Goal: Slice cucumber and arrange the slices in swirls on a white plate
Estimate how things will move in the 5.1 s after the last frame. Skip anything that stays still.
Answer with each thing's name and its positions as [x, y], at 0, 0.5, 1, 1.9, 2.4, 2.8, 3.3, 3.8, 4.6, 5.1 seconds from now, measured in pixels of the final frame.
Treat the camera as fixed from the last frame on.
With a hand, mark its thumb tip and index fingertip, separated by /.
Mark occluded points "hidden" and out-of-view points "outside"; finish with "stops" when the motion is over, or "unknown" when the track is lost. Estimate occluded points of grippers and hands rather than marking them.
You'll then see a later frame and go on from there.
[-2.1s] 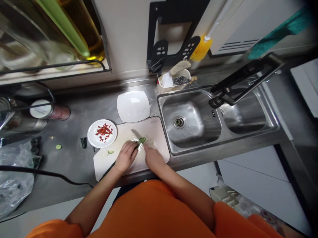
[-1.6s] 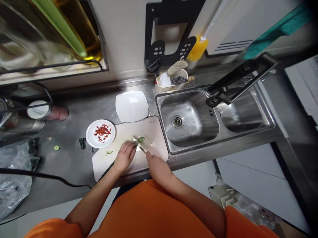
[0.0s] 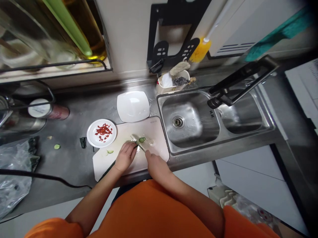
kitchen knife: [140, 145] [140, 145] [138, 141] [141, 146] [141, 146] [137, 141] [137, 140] [140, 146] [140, 155] [151, 150]
long dark green cucumber: [117, 161] [118, 160] [117, 160] [117, 161] [117, 161] [118, 160] [118, 162] [112, 162] [92, 166] [92, 169]
left hand: [136, 149]/[138, 145] [136, 149]/[138, 145] [136, 149]/[138, 145] [136, 149]/[137, 145] [136, 149]/[138, 145] [136, 149]/[138, 145] [136, 152]/[138, 145] [114, 167]/[111, 158] [101, 163]/[85, 161] [145, 147]/[141, 148]
right hand: [153, 159]/[148, 156] [153, 160]/[148, 157] [148, 155]/[143, 150] [154, 161]/[149, 158] [154, 160]/[148, 157] [147, 154]/[142, 151] [147, 152]/[142, 148] [152, 156]/[147, 150] [153, 159]/[149, 155] [155, 155]/[153, 154]

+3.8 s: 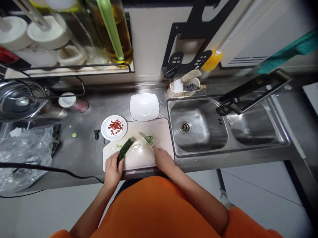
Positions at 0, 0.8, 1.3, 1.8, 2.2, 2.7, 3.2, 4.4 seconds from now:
kitchen knife: [148, 144] [146, 152] [157, 149] [156, 156] [155, 151] [158, 161] [154, 153] [147, 147]
long dark green cucumber: [121, 155] [103, 156] stops
round cucumber slice: hidden hidden hidden hidden hidden [147, 141] [136, 143] [136, 144]
left hand: [121, 160]/[120, 151] [110, 155]/[97, 151] [152, 146]/[148, 146] [147, 141]/[145, 140] [149, 140]/[145, 135] [146, 143]/[148, 141] [135, 143]/[135, 141] [135, 146]/[136, 141]
right hand: [158, 154]/[153, 148] [159, 157]/[155, 153] [160, 153]/[159, 153] [165, 161]/[163, 160] [162, 155]/[160, 155] [172, 170]/[168, 168] [166, 163]/[161, 160] [156, 158]/[152, 155]

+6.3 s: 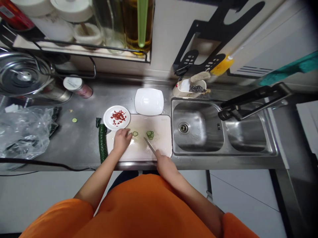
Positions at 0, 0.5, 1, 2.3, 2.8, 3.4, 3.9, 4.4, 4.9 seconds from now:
round cucumber slice: [135, 134] [129, 133] [127, 133] [127, 133] [127, 133] [127, 133] [127, 133] hidden hidden
round cucumber slice: hidden hidden [148, 134] [139, 139] [139, 138] [139, 139] [140, 139] [128, 133] [127, 132]
left hand: [131, 133]/[131, 130] [131, 135]/[132, 132] [147, 134]/[149, 131] [138, 141]/[138, 138] [138, 141]/[139, 138] [138, 141]/[139, 138] [138, 140]/[138, 137] [128, 133]/[127, 133] [145, 136]/[148, 132]
right hand: [163, 163]/[157, 156] [166, 164]/[159, 157] [164, 163]/[160, 157] [161, 160]/[156, 154] [157, 158]/[152, 153] [155, 157]/[150, 155] [163, 164]/[157, 159] [164, 163]/[159, 157] [166, 164]/[160, 159]

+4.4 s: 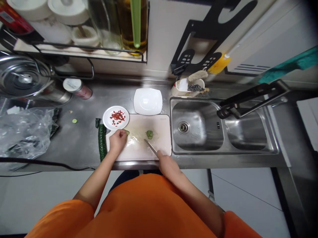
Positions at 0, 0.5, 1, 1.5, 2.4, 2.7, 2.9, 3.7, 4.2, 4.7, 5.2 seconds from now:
kitchen knife: [152, 148] [153, 149] [156, 150] [156, 149] [153, 148] [151, 145] [147, 145] [145, 145] [144, 145] [149, 148] [150, 149]
round cucumber slice: hidden hidden [148, 135] [149, 135] [138, 135] [137, 136] [137, 136] [138, 136] [137, 136] [138, 137] [127, 132]
left hand: [127, 133]/[126, 133] [144, 135]/[147, 131] [147, 136]/[150, 133] [147, 136]/[149, 134] [139, 135]/[138, 136] [137, 138]/[136, 135] [136, 139]/[136, 136] [136, 138]/[136, 135] [136, 138]/[136, 135] [136, 137]/[137, 136] [124, 132]/[125, 133]
right hand: [163, 162]/[158, 156] [165, 163]/[159, 158] [168, 164]/[161, 159] [168, 163]/[162, 157] [164, 161]/[159, 156] [161, 160]/[156, 154] [157, 158]/[152, 152] [154, 155]/[149, 152] [153, 155]/[149, 152] [161, 162]/[155, 158] [163, 163]/[156, 157]

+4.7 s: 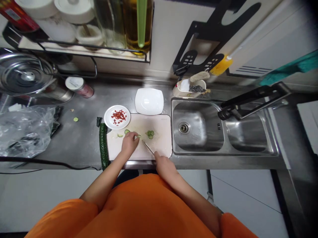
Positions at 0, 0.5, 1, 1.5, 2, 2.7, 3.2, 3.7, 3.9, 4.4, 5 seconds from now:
round cucumber slice: [139, 137] [128, 132] [127, 132] [127, 132] [127, 132] [127, 132] [127, 132] [127, 132] [127, 132] hidden hidden
round cucumber slice: hidden hidden [150, 134] [151, 133] [138, 136] [139, 137] [138, 137] [138, 137] [138, 137] [128, 132] [127, 132]
left hand: [137, 137]/[138, 135] [126, 132]/[126, 132] [150, 134]/[151, 133] [149, 134]/[149, 134] [137, 138]/[136, 136] [137, 138]/[137, 138] [137, 138]/[137, 138] [137, 138]/[138, 135] [137, 138]/[138, 137] [126, 132]/[126, 131] [151, 136]/[153, 137]
right hand: [162, 162]/[156, 158] [163, 163]/[157, 157] [166, 164]/[159, 159] [166, 164]/[160, 158] [162, 161]/[156, 155] [156, 157]/[151, 153] [155, 156]/[150, 153] [159, 161]/[154, 158] [164, 165]/[157, 160] [164, 164]/[157, 159] [163, 162]/[157, 158]

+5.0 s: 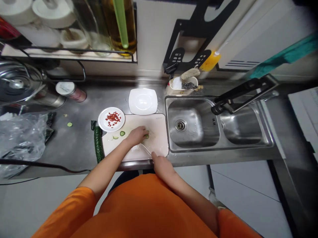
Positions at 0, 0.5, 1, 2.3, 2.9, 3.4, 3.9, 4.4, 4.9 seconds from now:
kitchen knife: [148, 151] [148, 150] [147, 149] [142, 144] [143, 145] [146, 147] stops
round cucumber slice: hidden [146, 134] [141, 133] [135, 135] [135, 136] [123, 133] stops
left hand: [147, 136]/[149, 136] [145, 136]/[147, 136] [140, 136]/[139, 136] [134, 137]/[134, 134] [134, 136]/[134, 135] [123, 133]/[121, 134] [138, 134]/[139, 131] [144, 134]/[145, 133] [145, 134]/[146, 134]
right hand: [159, 161]/[153, 157] [160, 162]/[153, 158] [160, 162]/[154, 157] [151, 154]/[146, 152] [153, 157]/[148, 153] [157, 161]/[152, 155] [157, 160]/[151, 154] stops

